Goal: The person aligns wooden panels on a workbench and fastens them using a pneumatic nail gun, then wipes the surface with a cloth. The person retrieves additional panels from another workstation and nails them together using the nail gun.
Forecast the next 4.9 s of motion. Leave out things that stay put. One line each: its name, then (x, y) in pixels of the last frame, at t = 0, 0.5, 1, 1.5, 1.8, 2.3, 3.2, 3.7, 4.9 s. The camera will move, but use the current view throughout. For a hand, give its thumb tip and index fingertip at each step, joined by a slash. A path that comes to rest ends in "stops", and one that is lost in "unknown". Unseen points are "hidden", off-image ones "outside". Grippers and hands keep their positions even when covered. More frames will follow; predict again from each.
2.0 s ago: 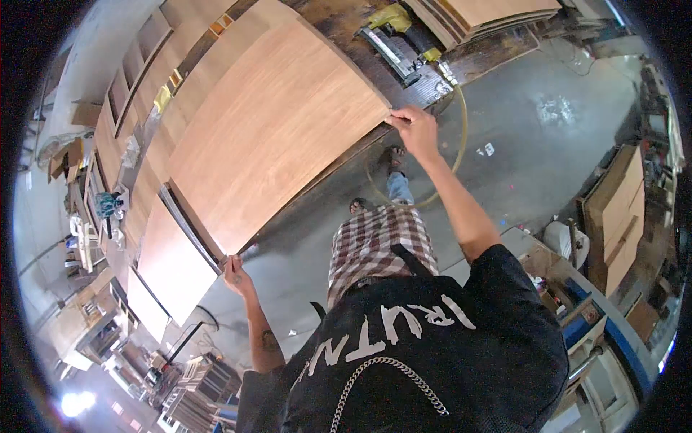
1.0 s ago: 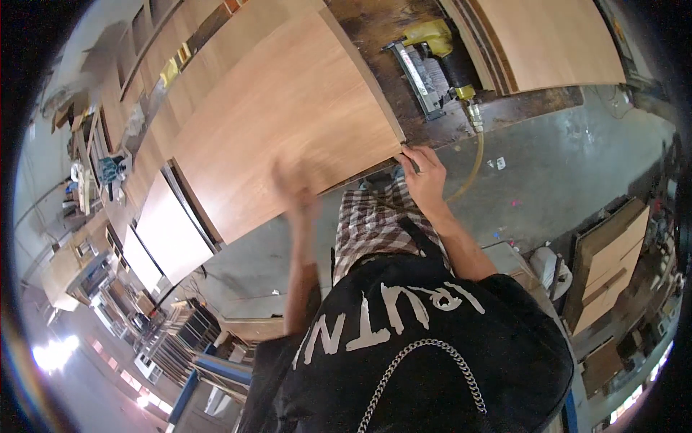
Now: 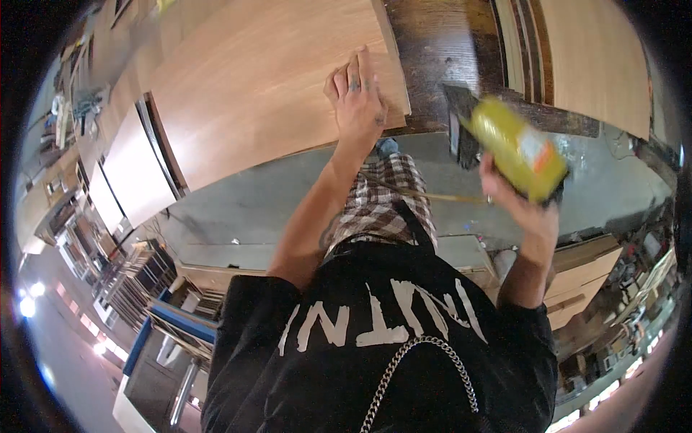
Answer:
yellow pneumatic nail gun: (508, 146) (439, 161) (437, 165) (478, 173) (258, 133) (129, 89) (129, 84) (132, 82) (171, 187)
left hand: (375, 81)/(365, 52) (373, 81)/(358, 49) (375, 82)/(360, 52) (202, 152)/(212, 163) (180, 100)/(174, 105) (181, 79)/(180, 77) (181, 81)/(179, 78) (181, 81)/(182, 83) (211, 147)/(222, 152)
right hand: (482, 175)/(491, 152) (437, 171)/(446, 154) (436, 185)/(449, 154) (472, 198)/(496, 167) (293, 162)/(322, 131) (138, 85)/(155, 73) (137, 79)/(147, 67) (139, 81)/(145, 68) (178, 186)/(175, 176)

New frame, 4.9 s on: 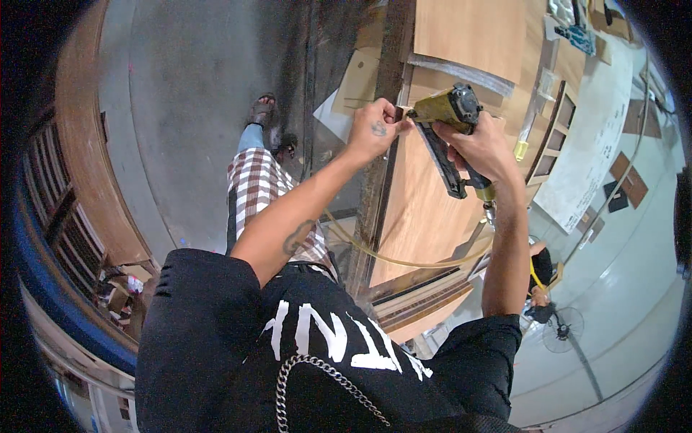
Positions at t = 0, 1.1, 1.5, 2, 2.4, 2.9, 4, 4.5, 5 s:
light wood veneer panel: (424, 211) (424, 211) (424, 211) (424, 211) (424, 211) (424, 211) (407, 174) (390, 180) (408, 223)
yellow pneumatic nail gun: (449, 124) (410, 288) (436, 276) (443, 257) (443, 256) (442, 259) (433, 261) stops
left hand: (411, 126)/(391, 118) (411, 226)/(420, 223) (431, 232)/(447, 230) (429, 240)/(454, 232) (428, 240)/(450, 229) (432, 236)/(446, 217) (360, 63)/(347, 39) (305, 53)/(333, 82) (426, 111)/(419, 106)
right hand: (439, 126)/(449, 134) (417, 288)/(413, 285) (443, 280)/(438, 274) (448, 258)/(440, 259) (449, 257)/(441, 259) (448, 258)/(440, 258) (354, 276)/(347, 277) (356, 278)/(348, 267) (378, 288)/(376, 277)

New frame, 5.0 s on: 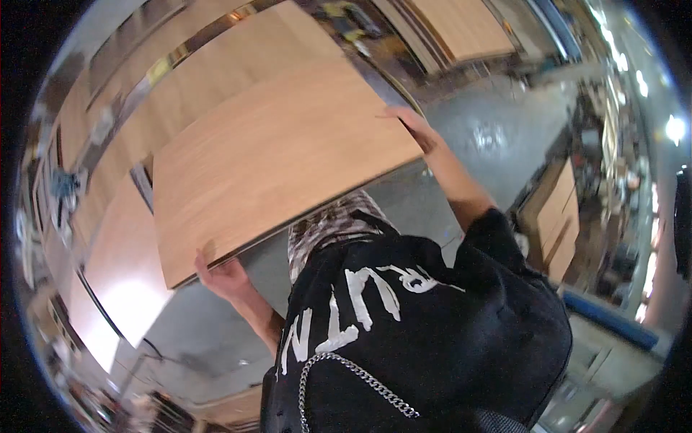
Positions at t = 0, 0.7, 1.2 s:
light wood veneer panel: (276, 162) (392, 85) (446, 67)
left hand: (200, 253)/(203, 241) (272, 89)/(279, 82) (388, 33)/(384, 36)
right hand: (383, 113)/(374, 116) (494, 165)/(482, 157) (498, 148)/(491, 139)

